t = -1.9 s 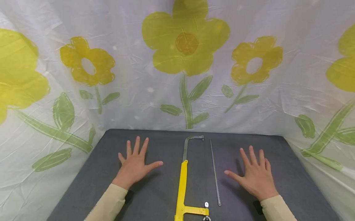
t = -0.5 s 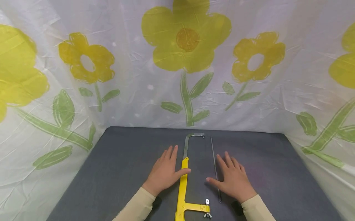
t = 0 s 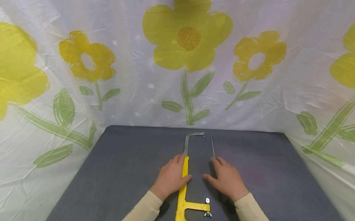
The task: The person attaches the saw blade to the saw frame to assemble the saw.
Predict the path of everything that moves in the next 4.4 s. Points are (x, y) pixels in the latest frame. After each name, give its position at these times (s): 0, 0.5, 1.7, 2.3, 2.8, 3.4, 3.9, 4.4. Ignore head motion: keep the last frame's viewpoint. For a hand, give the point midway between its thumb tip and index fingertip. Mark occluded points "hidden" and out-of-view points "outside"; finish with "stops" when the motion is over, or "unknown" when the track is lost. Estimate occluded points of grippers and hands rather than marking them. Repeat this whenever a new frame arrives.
left hand: (185, 164) (186, 168) (183, 173) stops
right hand: (205, 167) (203, 169) (214, 174) (215, 175) (214, 174) (214, 174) (214, 174) (211, 169)

